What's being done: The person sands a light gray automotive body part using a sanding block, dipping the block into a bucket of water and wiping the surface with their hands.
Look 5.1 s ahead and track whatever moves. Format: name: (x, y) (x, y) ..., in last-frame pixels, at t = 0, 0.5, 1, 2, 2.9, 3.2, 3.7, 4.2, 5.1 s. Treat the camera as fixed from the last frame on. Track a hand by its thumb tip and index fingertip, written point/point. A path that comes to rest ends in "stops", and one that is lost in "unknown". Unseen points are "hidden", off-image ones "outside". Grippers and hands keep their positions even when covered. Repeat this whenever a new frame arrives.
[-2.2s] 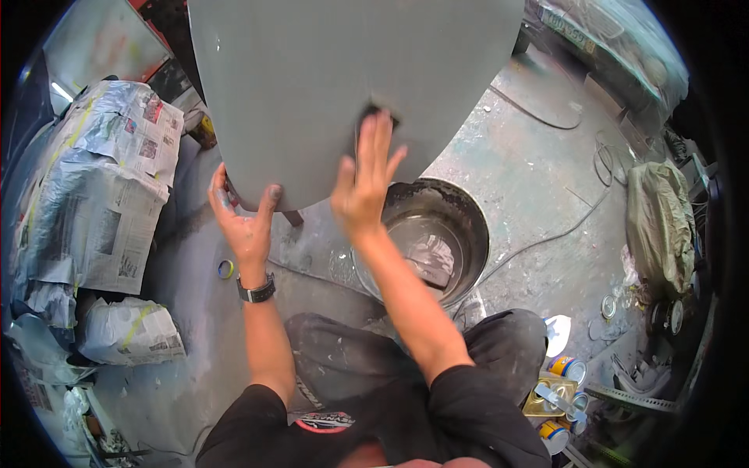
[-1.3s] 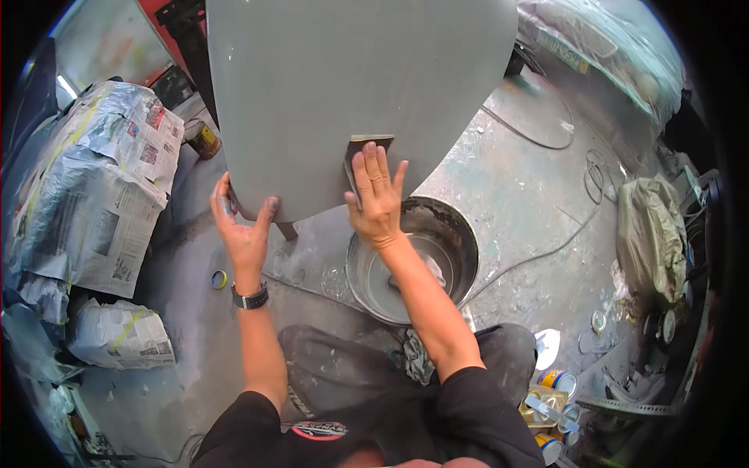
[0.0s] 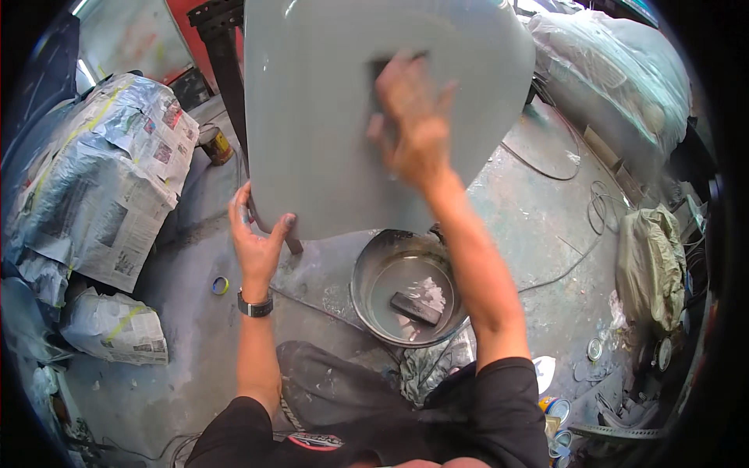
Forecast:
black sandpaper sanding pad: (396, 75) (454, 5) (329, 52) (350, 7) outside outside outside outside outside
left hand: (293, 213)/(253, 184) (300, 215)/(256, 184) (290, 215)/(246, 184) (281, 218)/(238, 186) (285, 218)/(241, 187) (289, 219)/(245, 187) stops
right hand: (376, 115)/(385, 75) (418, 33)/(444, 1) (308, 108)/(317, 57) (357, 24)/outside (360, 34)/(372, 1) (367, 18)/outside outside outside outside

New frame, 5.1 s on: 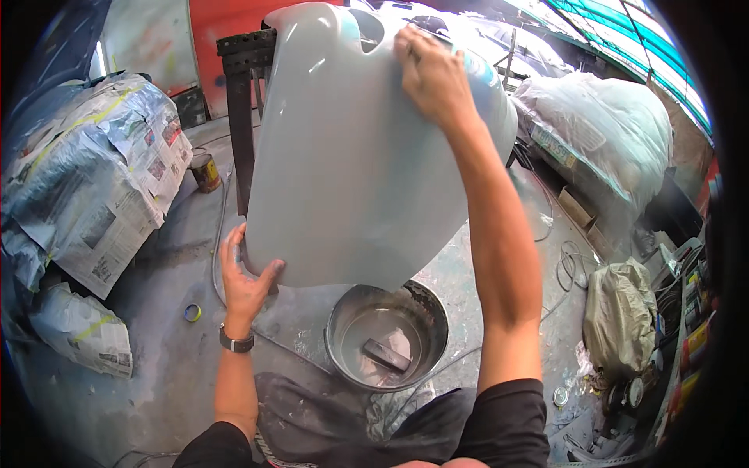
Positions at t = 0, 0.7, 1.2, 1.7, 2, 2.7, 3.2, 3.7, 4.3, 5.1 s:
black sandpaper sanding pad: (424, 35) (405, 27) (389, 58) (392, 158) (379, 168) (380, 282) (383, 315) (376, 329) (432, 263) (388, 241)
left hand: (283, 263)/(246, 226) (288, 262)/(249, 225) (276, 263)/(237, 227) (281, 258)/(245, 223) (273, 259)/(239, 224) (285, 256)/(255, 220) (279, 253)/(243, 213) (291, 258)/(256, 217) (307, 277)/(326, 264) (302, 272)/(320, 256)
right hand: (403, 45)/(402, 34) (386, 38)/(387, 25) (351, 83)/(362, 55) (357, 196)/(362, 152) (330, 207)/(355, 158) (381, 313)/(364, 289) (374, 320)/(390, 312) (374, 330)/(377, 328) (419, 266)/(446, 244) (359, 238)/(396, 218)

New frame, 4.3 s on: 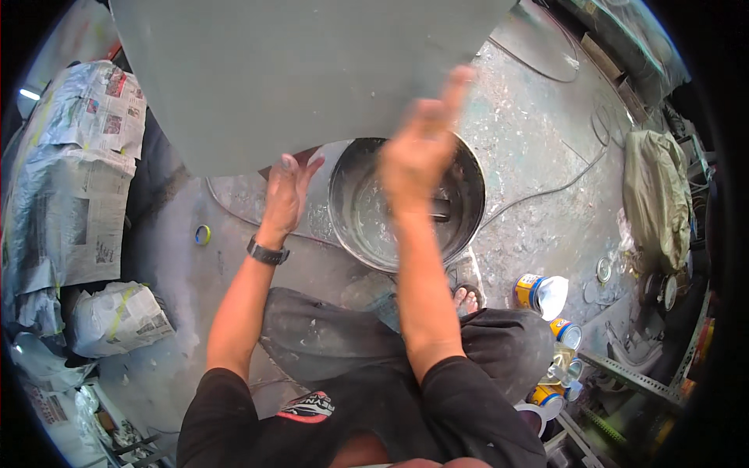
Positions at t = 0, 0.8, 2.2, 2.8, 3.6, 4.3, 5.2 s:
black sandpaper sanding pad: (451, 94) (374, 71) (423, 74) (343, 75) (411, 56) (350, 67) (444, 72)
left hand: (279, 154)/(307, 128) (268, 150)/(295, 121) (255, 149)/(280, 116) (261, 151)/(280, 123) (252, 151)/(283, 119) (253, 150)/(276, 121) (259, 142)/(283, 114)
right hand: (431, 99)/(466, 64) (329, 78)/(377, 37) (388, 87)/(411, 66) (334, 94)/(363, 59) (363, 81)/(397, 51) (345, 94)/(368, 64) (427, 83)/(434, 71)

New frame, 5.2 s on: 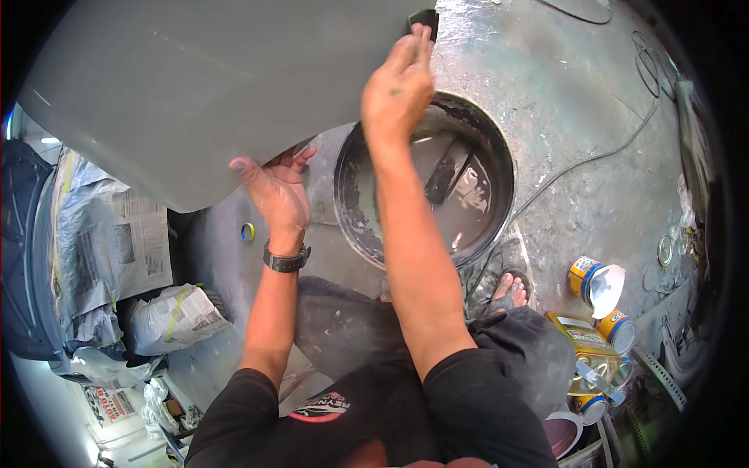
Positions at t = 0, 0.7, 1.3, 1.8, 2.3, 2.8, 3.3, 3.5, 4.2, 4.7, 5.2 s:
black sandpaper sanding pad: (423, 28) (439, 5) (337, 37) (430, 15) (408, 14) (307, 48) (379, 38) (246, 16) outside outside (335, 17)
left hand: (227, 170)/(258, 126) (228, 167)/(253, 124) (232, 169)/(259, 127) (232, 166)/(264, 125) (228, 171)/(261, 127) (236, 171)/(259, 134) (241, 162)/(281, 123) (263, 165)/(286, 137) (242, 165)/(281, 130) (270, 166)/(288, 149) (260, 161)/(287, 129)
right hand: (402, 47)/(413, 29) (422, 20)/(425, 8) (322, 74)/(346, 33) (392, 33)/(409, 10) (382, 34)/(400, 9) (295, 98)/(308, 56) (320, 85)/(338, 41) (230, 88)/(236, 30) (272, 55)/(293, 2) (201, 65)/(197, 12) (291, 79)/(301, 29)

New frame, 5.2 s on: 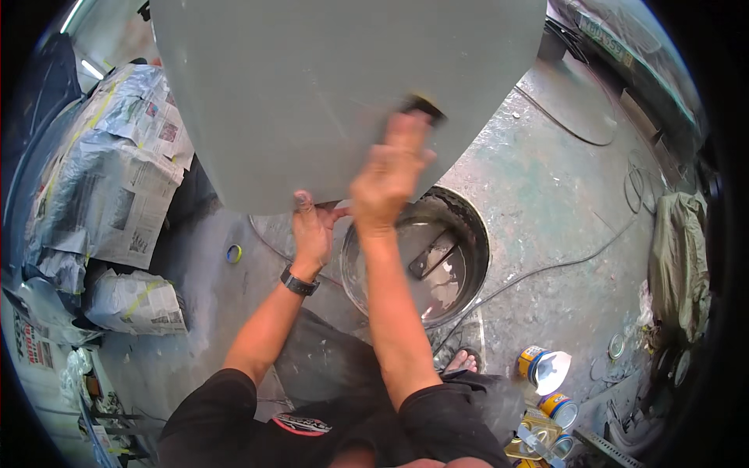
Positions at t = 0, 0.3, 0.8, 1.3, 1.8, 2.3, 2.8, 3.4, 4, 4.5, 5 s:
black sandpaper sanding pad: (415, 117) (338, 135) (454, 149) (462, 134) (410, 143) (475, 121) (479, 123) (407, 122) (470, 131) (419, 116) (353, 87)
left hand: (308, 194)/(332, 178) (315, 202)/(328, 182) (292, 194)/(329, 175) (290, 192)/(321, 169) (277, 193)/(309, 170) (285, 189)/(314, 165) (285, 189)/(311, 162) (280, 190)/(309, 166) (287, 188)/(319, 167) (282, 189)/(314, 168) (293, 197)/(315, 178)
right hand: (367, 147)/(390, 114) (325, 174)/(339, 139) (410, 159)/(433, 139) (418, 141)/(443, 125) (395, 157)/(415, 133) (458, 130)/(461, 116) (458, 133)/(459, 123) (382, 145)/(415, 121) (441, 133)/(456, 119) (403, 135)/(427, 113) (333, 135)/(363, 94)

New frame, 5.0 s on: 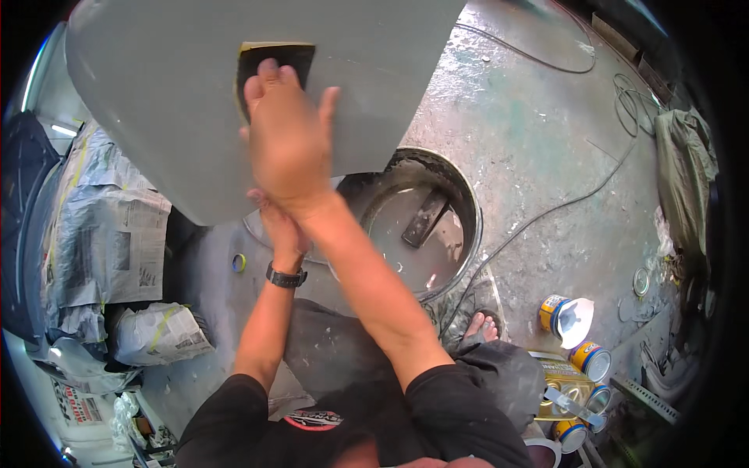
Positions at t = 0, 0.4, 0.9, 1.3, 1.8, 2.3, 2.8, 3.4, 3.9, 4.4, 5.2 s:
black sandpaper sanding pad: (275, 73) (274, 41) (336, 60) (286, 107) (275, 135) (370, 69) (394, 103) (288, 96) (393, 80) (433, 68) (490, 143)
left hand: (256, 196)/(279, 171) (280, 190)/(295, 171) (256, 191)/(288, 165) (282, 186)/(290, 170) (298, 191)/(293, 170) (276, 190)/(302, 171) (256, 187)/(294, 161) (270, 193)/(279, 172) (247, 193)/(277, 163) (246, 192)/(274, 159) (374, 217)/(379, 223)
right hand: (271, 125)/(285, 76) (262, 102)/(277, 49) (290, 113)/(301, 66) (260, 162)/(259, 113) (278, 167)/(279, 128) (318, 122)/(334, 80) (360, 121)/(376, 92) (285, 136)/(292, 97) (365, 107)/(379, 79) (420, 94)/(426, 78) (520, 159)/(499, 142)

